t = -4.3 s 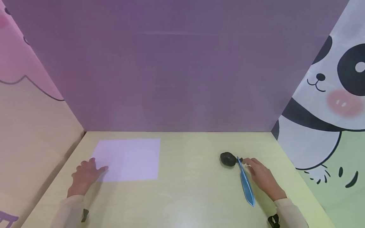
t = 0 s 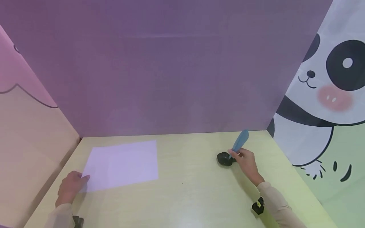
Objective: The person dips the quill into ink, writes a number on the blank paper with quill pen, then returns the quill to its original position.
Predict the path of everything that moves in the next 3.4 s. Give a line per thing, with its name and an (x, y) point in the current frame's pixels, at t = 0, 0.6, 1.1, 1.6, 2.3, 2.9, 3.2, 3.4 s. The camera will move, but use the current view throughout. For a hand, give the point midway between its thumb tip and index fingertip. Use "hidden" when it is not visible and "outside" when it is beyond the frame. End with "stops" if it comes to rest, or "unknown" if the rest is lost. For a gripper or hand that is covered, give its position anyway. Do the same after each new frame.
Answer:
white paper sheet: hidden (122, 165) (123, 166) (123, 167) (126, 166) (133, 166) (134, 166) (137, 167)

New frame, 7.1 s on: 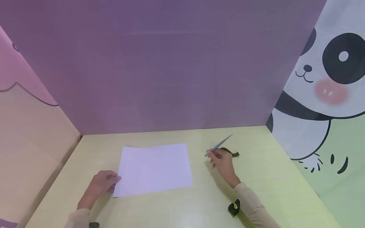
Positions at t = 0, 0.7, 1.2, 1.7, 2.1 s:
white paper sheet: (154, 168) (159, 171) (162, 172) stops
blue feather quill pen: (218, 145) (212, 147) (211, 147) stops
left hand: (116, 176) (121, 179) (123, 179) (124, 179) (126, 178)
right hand: (202, 152) (197, 155) stops

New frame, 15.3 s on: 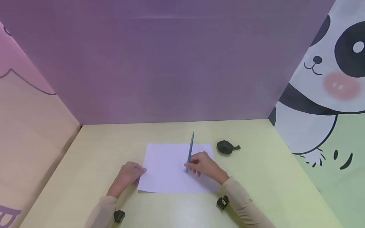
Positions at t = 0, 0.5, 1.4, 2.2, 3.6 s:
right hand: (182, 166) (183, 166) (185, 164) (185, 162) (186, 156)

